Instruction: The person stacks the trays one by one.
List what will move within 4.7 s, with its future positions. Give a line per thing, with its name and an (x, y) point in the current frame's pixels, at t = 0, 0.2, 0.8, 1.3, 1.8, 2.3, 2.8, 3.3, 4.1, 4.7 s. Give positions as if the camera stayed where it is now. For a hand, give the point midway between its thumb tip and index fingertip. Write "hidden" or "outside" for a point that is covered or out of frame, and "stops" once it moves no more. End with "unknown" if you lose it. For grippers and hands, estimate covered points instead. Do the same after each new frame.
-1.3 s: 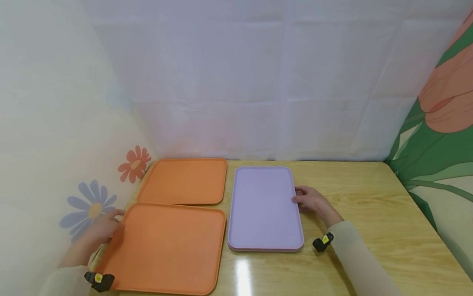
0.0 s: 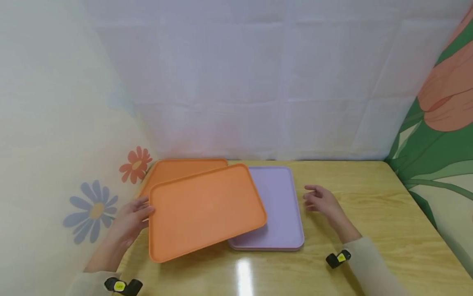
orange plastic tray: (205, 211) (213, 205) (233, 191) (245, 184) (255, 182) (263, 189) (265, 203) stops
left hand: (140, 200) (151, 198) (173, 193) (186, 190) (198, 193) (201, 188) (215, 187) (218, 185) stops
right hand: (289, 190) (286, 192) (269, 195) (268, 187) (276, 183) (284, 182) (284, 183) (283, 178) (279, 175) (277, 178)

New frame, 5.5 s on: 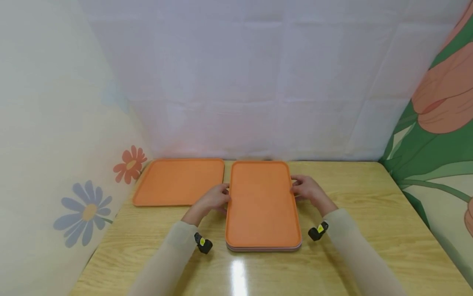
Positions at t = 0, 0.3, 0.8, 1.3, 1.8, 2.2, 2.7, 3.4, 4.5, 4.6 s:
left hand: (216, 190) (216, 193) (217, 193) (210, 190) (181, 183) (158, 178) (144, 177) (132, 191) unknown

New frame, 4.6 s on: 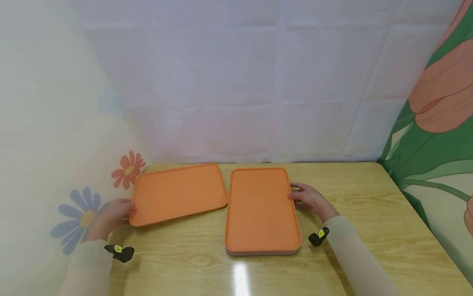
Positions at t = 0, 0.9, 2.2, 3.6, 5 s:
orange plastic tray: hidden (167, 191) (210, 182) (248, 177) (259, 198)
right hand: (272, 189) (277, 188) (258, 193) (266, 181) (280, 185)

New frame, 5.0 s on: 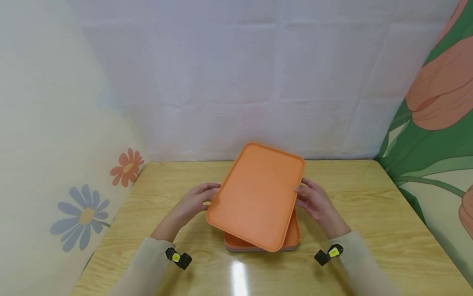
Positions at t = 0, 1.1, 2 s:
right hand: (279, 182) (277, 175) (273, 175)

